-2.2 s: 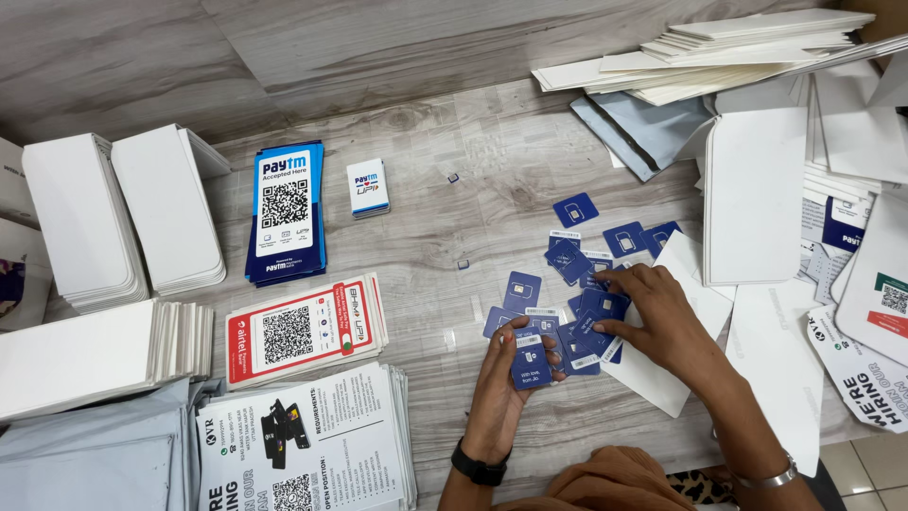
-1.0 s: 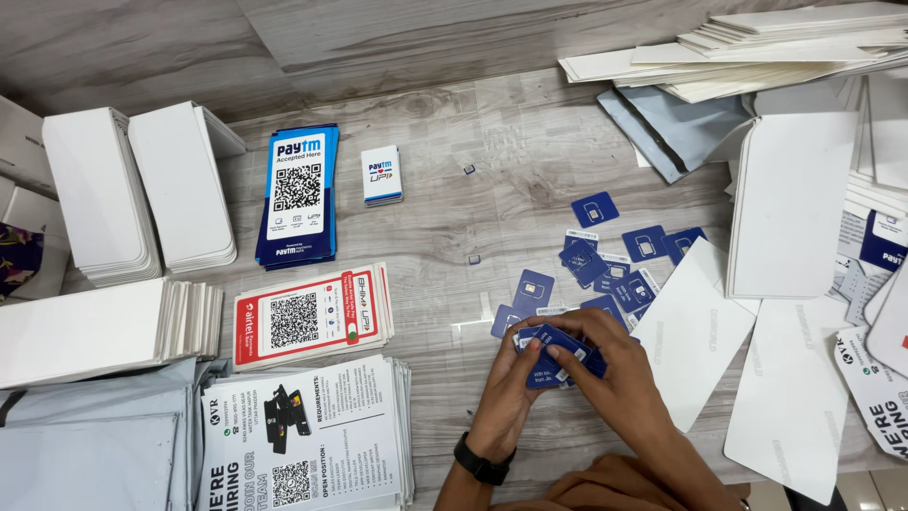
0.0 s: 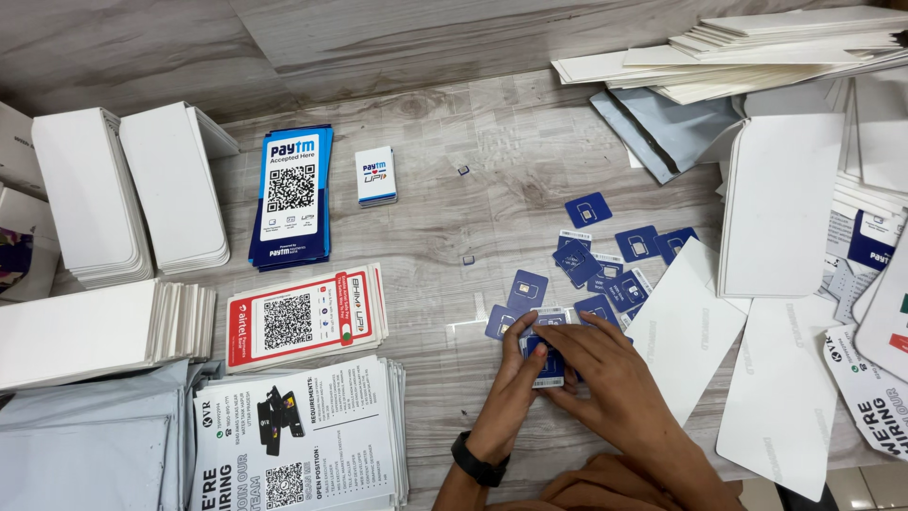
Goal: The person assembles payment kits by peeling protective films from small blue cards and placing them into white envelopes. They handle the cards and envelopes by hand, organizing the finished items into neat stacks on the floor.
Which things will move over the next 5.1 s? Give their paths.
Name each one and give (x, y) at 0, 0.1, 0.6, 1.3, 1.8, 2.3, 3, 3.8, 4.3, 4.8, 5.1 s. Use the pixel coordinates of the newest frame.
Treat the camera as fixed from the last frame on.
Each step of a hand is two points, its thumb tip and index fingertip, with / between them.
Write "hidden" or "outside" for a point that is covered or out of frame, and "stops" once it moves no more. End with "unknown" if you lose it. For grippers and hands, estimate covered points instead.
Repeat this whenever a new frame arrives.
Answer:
stack of blue SIM cards: (545, 358) (546, 358) (542, 365) (415, 295) (393, 296) stops
blue SIM holder card: hidden hidden hidden hidden hidden (548, 268) (559, 262) (463, 335) (471, 331) (475, 328) (480, 325)
tiny SIM chip: (463, 169) (463, 169) (463, 169) (463, 169) (463, 169) (463, 169) (463, 169) (463, 169) (463, 169) (466, 182) (482, 226)
left hand: (538, 342)/(532, 314) (526, 337)/(544, 317) (519, 344)/(560, 344) (435, 346)/(474, 351) (428, 347)/(469, 354) (430, 340)/(469, 349) (470, 331)/(499, 334) (458, 333)/(473, 316) (469, 326)/(483, 316) (455, 334)/(483, 315) (466, 328)/(496, 316)
right hand: (545, 393)/(542, 328) (545, 391)/(541, 327) (547, 402)/(525, 332) (421, 329)/(407, 273) (399, 326)/(387, 277) (399, 326)/(379, 263) (571, 289)/(586, 244) (463, 265)/(461, 255) (472, 267)/(472, 252) (480, 185)/(466, 177) (489, 228)/(486, 222)

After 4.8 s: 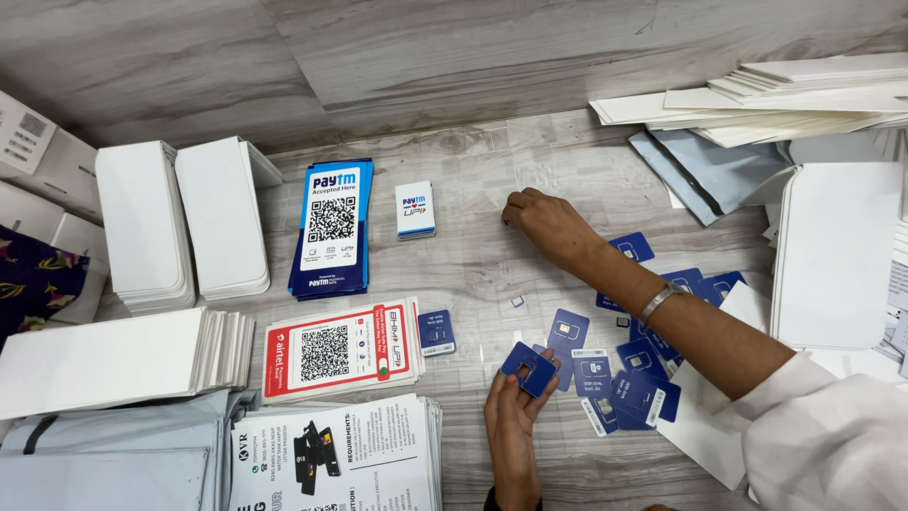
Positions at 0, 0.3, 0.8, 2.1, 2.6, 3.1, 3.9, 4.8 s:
blue SIM holder card: (528, 369) (534, 366) (570, 375) (612, 408) (615, 410) (620, 405) (619, 402) (628, 404)
tiny SIM chip: (506, 219) (524, 262) (577, 357) hidden hidden hidden hidden hidden
left hand: (503, 373)/(530, 354) (515, 368)/(544, 356) (550, 374)/(578, 366) (588, 391)/(600, 409) (591, 391)/(605, 402) (603, 400)/(611, 405) stops
right hand: (524, 223)/(510, 215) (536, 266)/(532, 260) (590, 363)/(579, 349) (618, 408)/(610, 383) (621, 406)/(615, 388) (620, 398)/(624, 377) (619, 405)/(617, 382) (626, 405)/(625, 405)

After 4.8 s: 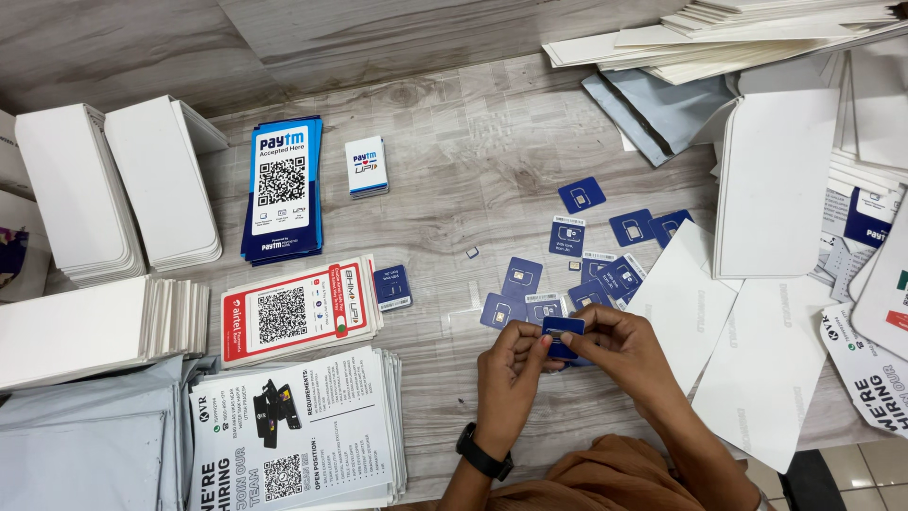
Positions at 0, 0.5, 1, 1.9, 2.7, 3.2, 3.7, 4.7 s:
left hand: (549, 337)/(550, 338) (548, 337)/(549, 336) (556, 343)/(557, 341) (532, 336)/(531, 338) (548, 345)/(546, 342) (541, 340)/(541, 340) (548, 342)/(547, 341) (557, 344)/(548, 313)
right hand: (567, 339)/(566, 340) (568, 337)/(566, 337) (573, 347)/(586, 351) (552, 348)/(554, 345) (560, 343)/(565, 342) (567, 335)/(563, 343) (567, 341)/(570, 345) (580, 354)/(581, 324)

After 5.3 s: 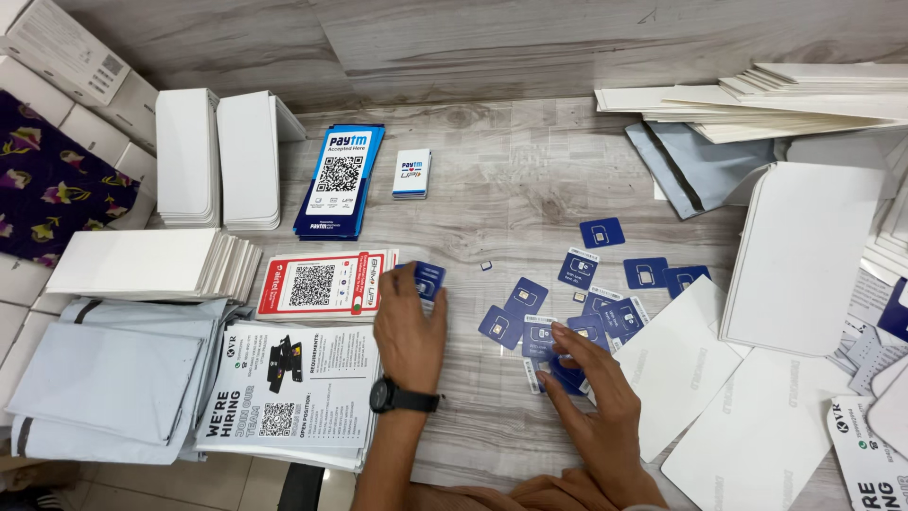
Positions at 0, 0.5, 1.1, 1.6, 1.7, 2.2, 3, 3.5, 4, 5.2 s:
blue SIM holder card: (426, 282) (407, 275) (412, 278) (405, 280) stops
bunch of blue SIM cards: (499, 326) (499, 326) (499, 326) (485, 348) (482, 352) (468, 375) (446, 351) (450, 362) (461, 362) (421, 361)
blue SIM card: (526, 297) (526, 297) (526, 297) (530, 301) (525, 310) (489, 348) (497, 371) (495, 376) (520, 371) hidden
small bunch of blue SIM cards: (553, 355) (553, 355) (553, 355) (549, 357) (540, 356) (519, 362) (515, 364) (510, 369) (528, 376) (537, 369)
left hand: (441, 291)/(410, 265) (424, 284)/(389, 275) (438, 280)/(396, 251) (525, 325)/(541, 296) (509, 334)/(533, 307) (467, 391)/(456, 324) (430, 343)/(431, 329) (433, 334)/(438, 339) (430, 324)/(463, 322) (377, 330)/(409, 332)
right hand: (539, 377)/(556, 331) (541, 380)/(557, 332) (545, 372)/(560, 326) (535, 376)/(564, 323) (525, 383)/(554, 323) (516, 382)/(523, 339) (478, 412)/(489, 381) (481, 401)/(490, 369) (514, 364)/(511, 354) (452, 434)/(447, 370)

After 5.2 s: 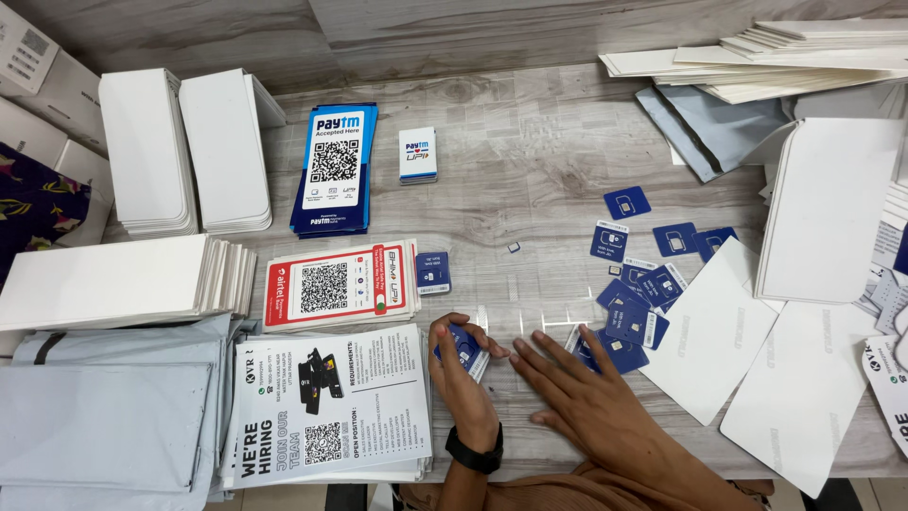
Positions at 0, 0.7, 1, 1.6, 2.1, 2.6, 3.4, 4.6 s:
bunch of blue SIM cards: (464, 352) (480, 356) (488, 356) (491, 355) (492, 354) (495, 353) (608, 354) (621, 331)
left hand: (436, 326)/(467, 323) (458, 329)/(486, 327) (466, 330)/(493, 328) (471, 328)/(498, 325) (472, 328)/(497, 324) (476, 326)/(500, 324) (606, 317)/(624, 331) (627, 290)/(639, 301)
right hand: (529, 424)/(516, 359) (670, 503)/(633, 457) (681, 504)/(666, 478) (696, 482)/(696, 463) (712, 487)/(684, 461) (697, 492)/(687, 471) outside (827, 376)/(842, 342)

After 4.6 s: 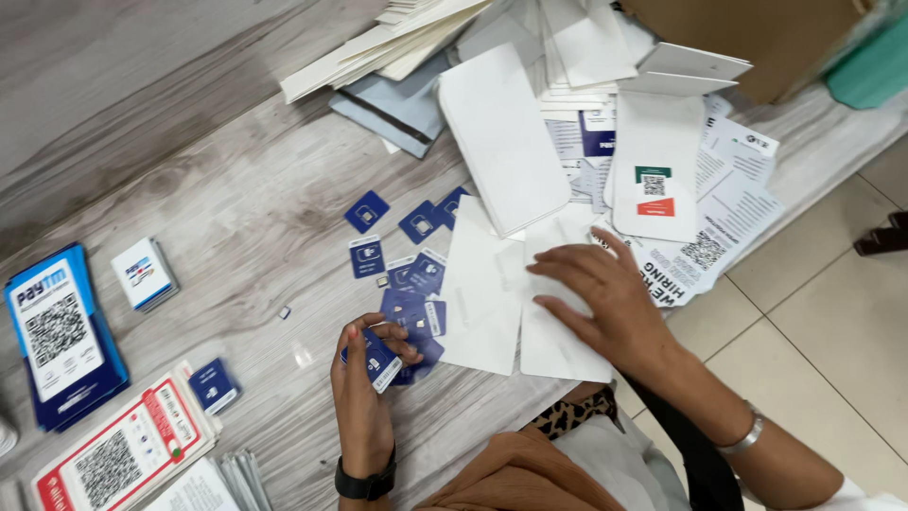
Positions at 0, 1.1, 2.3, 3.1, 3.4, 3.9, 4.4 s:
bunch of blue SIM cards: (375, 359) (333, 398) (342, 393) (377, 404) (346, 413) (335, 409) (354, 405)
small bunch of blue SIM cards: hidden (365, 393) (408, 340) (392, 396) hidden hidden hidden
blue SIM card with white strip: hidden (360, 388) (360, 388) (360, 388) (360, 388) (375, 383) (377, 355)
left hand: (353, 323)/(386, 317) (327, 375)/(358, 347) (331, 377)/(353, 347) (391, 385)/(399, 361) (333, 373)/(352, 345) (307, 381)/(327, 347) (305, 384)/(349, 349)
right hand: (539, 302)/(533, 270) (351, 425)/(339, 373) (419, 342)/(410, 324) (383, 442)/(336, 383) (381, 428)/(351, 347) (396, 396)/(374, 344) (391, 369)/(375, 342)

